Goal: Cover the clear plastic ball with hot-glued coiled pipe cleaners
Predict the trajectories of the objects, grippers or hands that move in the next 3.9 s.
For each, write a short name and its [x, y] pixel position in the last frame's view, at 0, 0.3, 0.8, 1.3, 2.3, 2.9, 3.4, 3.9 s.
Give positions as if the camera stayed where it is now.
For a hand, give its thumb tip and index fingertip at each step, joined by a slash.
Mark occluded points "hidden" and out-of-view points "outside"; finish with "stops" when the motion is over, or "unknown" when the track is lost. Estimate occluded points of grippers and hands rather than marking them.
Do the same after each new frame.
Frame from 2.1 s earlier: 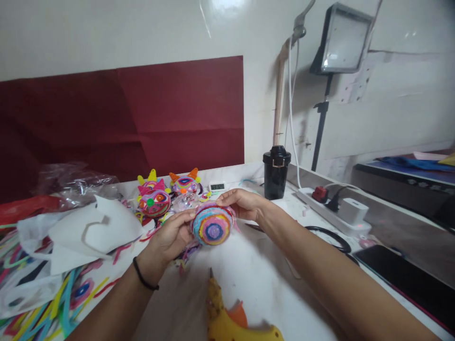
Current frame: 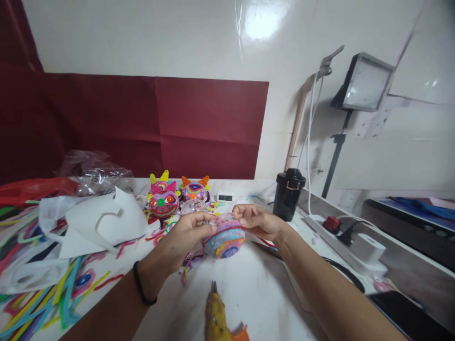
plastic ball wrapped in colorful pipe cleaners: [224, 237] [219, 240] [201, 255] [198, 251] [191, 243] [194, 245] [197, 246] [197, 249]
yellow hot glue gun: [218, 325] [218, 325] [218, 325] [218, 325] [256, 240] stops
left hand: [223, 228]/[220, 224] [217, 232]/[215, 227] [196, 248]/[195, 244] unknown
right hand: [236, 214]/[235, 221] [233, 225]/[229, 221] [214, 233]/[212, 224] [235, 325]/[220, 297] [262, 260]/[257, 235] [267, 248]/[259, 227] [264, 248]/[262, 229] [265, 254]/[264, 228]

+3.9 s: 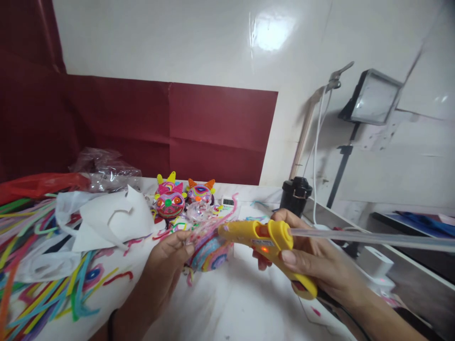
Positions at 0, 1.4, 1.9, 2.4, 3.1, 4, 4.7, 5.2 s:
plastic ball wrapped in colorful pipe cleaners: [208, 249] [207, 240] [203, 239] [205, 241] [206, 244] [208, 246] stops
yellow hot glue gun: [269, 242] [278, 244] [277, 255] [283, 257] [279, 259] [284, 244] stops
left hand: [201, 242]/[200, 238] [197, 248]/[192, 239] [194, 249]/[189, 240] [194, 251]/[190, 241] [196, 252]/[191, 242] [197, 244]/[194, 238] [200, 244]/[197, 239] [199, 244]/[200, 240]
right hand: [281, 256]/[277, 233] [296, 260]/[291, 229] [304, 283]/[295, 241] [314, 288]/[294, 241] [308, 292]/[296, 243] [305, 264]/[300, 229] [305, 263]/[300, 229] [305, 259]/[300, 226]

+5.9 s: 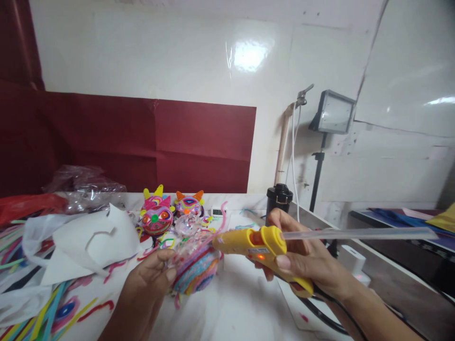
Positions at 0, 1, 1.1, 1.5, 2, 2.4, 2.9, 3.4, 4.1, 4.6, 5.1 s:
plastic ball wrapped in colorful pipe cleaners: [193, 265] [186, 254] [184, 254] [186, 253] [197, 263] [201, 265] [202, 269] [205, 275] [204, 279] [206, 282] [207, 288]
yellow hot glue gun: [260, 248] [238, 308] [216, 321] [202, 335] outside stops
left hand: [183, 263]/[183, 258] [176, 257]/[170, 250] [175, 257]/[167, 250] [176, 261]/[170, 253] [186, 270]/[184, 265] [191, 274]/[183, 269] [191, 277]/[185, 271] [192, 276]/[183, 271] [186, 276]/[186, 267] [186, 279]/[188, 273] [188, 280]/[191, 273]
right hand: [277, 264]/[277, 232] [259, 331]/[245, 298] [228, 337]/[222, 321] [205, 333]/[212, 324] [222, 247]/[220, 248] [218, 246]/[225, 254] [218, 254]/[225, 252] [224, 260]/[228, 246] [226, 262]/[230, 250] [228, 267]/[225, 254] [228, 269]/[226, 260]

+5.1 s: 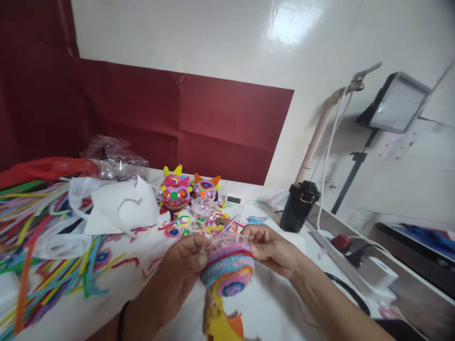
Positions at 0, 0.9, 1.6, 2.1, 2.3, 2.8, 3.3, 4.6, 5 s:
plastic ball wrapped in colorful pipe cleaners: [227, 266] [230, 265] [230, 264] [231, 265] [231, 265] [230, 264] [229, 264] [234, 265] [241, 282]

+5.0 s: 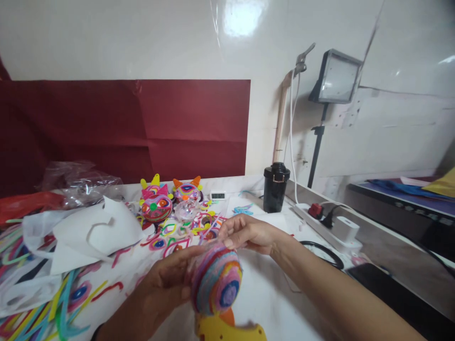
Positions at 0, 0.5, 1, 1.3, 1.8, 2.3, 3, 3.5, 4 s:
plastic ball wrapped in colorful pipe cleaners: [215, 278] [218, 290] [219, 289] [220, 287] [217, 280] [205, 256] [198, 261] stops
yellow hot glue gun: [220, 330] [220, 330] [220, 330] [220, 330] [220, 330] [220, 330] [221, 334] [232, 328] [245, 321]
left hand: [195, 287]/[202, 251] [207, 304]/[222, 262] [207, 303]/[221, 262] [209, 303]/[223, 261] [205, 295]/[215, 253] [196, 270]/[199, 233] [196, 267]/[197, 232] [192, 265]/[194, 232] [191, 266]/[197, 234]
right hand: [225, 247]/[221, 241] [226, 260]/[219, 249] [230, 259]/[220, 247] [230, 252]/[220, 243] [228, 233]/[224, 224] [241, 338]/[230, 318] outside/[223, 323] unknown

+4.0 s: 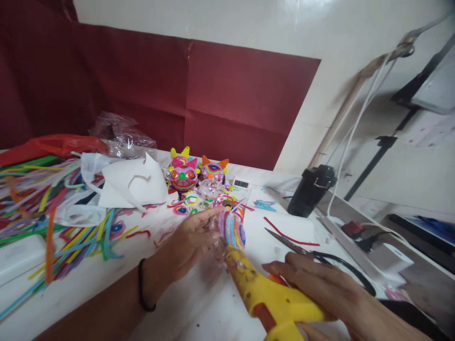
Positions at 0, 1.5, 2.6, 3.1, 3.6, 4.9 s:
yellow hot glue gun: [272, 301] [253, 301] [254, 315] [242, 322] [249, 327] [249, 327]
left hand: [225, 236]/[229, 209] [223, 235]/[228, 208] [221, 231]/[224, 205] [219, 231]/[222, 204] [226, 235]/[232, 212] [230, 242]/[239, 217]
right hand: [302, 325]/[277, 266] [276, 330]/[262, 282] outside/[269, 310] outside/[253, 299] [223, 259]/[215, 224] [226, 264]/[216, 234]

